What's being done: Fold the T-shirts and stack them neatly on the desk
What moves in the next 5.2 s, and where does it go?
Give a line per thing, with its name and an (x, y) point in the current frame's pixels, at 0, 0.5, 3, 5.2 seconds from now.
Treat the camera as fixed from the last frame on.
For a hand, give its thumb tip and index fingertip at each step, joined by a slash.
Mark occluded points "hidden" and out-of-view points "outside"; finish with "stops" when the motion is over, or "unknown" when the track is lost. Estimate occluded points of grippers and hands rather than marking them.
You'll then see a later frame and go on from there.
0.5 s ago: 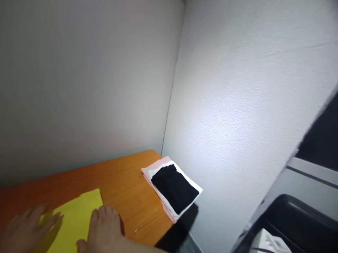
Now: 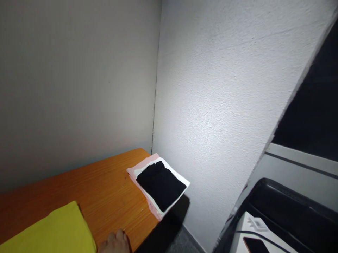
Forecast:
yellow T-shirt: (55, 233) (124, 200) (112, 197) (112, 197)
right hand: (101, 251)/(101, 247) (163, 185)/(166, 186) outside/(43, 241) (94, 140)/(102, 141)

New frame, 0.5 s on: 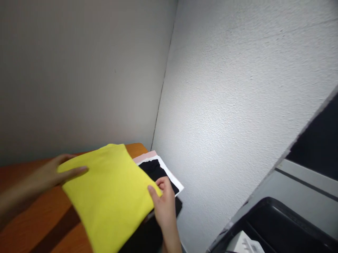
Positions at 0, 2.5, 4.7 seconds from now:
yellow T-shirt: (111, 193) (78, 194) (78, 194)
left hand: (99, 162)/(92, 158) outside unknown
right hand: (152, 186)/(155, 187) outside/(16, 223) (82, 127)/(93, 129)

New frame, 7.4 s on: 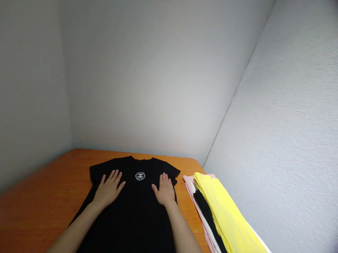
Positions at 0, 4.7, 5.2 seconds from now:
black T-shirt with white logo: (132, 209) (115, 219) (109, 220)
right hand: (153, 185)/(162, 176) (110, 163)/(114, 164) (93, 164)/(95, 165)

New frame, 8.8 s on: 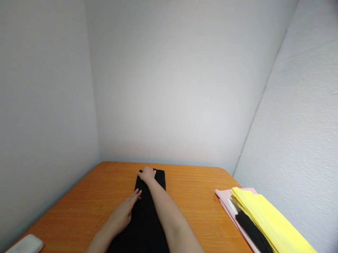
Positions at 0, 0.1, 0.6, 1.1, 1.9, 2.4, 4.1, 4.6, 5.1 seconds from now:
black T-shirt with white logo: (144, 214) (143, 214) (142, 218) (143, 216) (141, 242) (141, 242) (141, 242) outside outside
left hand: (128, 210)/(141, 192) (127, 210)/(140, 193) (127, 209)/(141, 198) (128, 209)/(141, 201) (126, 207)/(139, 197) (128, 209)/(126, 194) unknown
right hand: (137, 173)/(142, 173) (138, 173)/(142, 173) (139, 175)/(142, 176) (142, 175)/(145, 173) (143, 192)/(149, 180) (145, 192)/(150, 179) outside unknown

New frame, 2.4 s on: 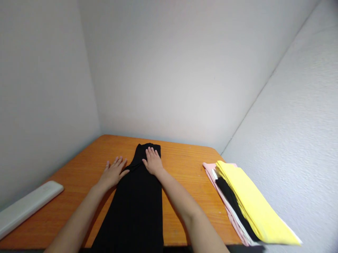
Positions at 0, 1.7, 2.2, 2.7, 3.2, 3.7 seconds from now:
black T-shirt with white logo: (137, 200) (137, 200) (142, 204) (148, 209) (146, 201) (145, 209)
right hand: (143, 161)/(147, 151) (155, 235)/(148, 222) unknown

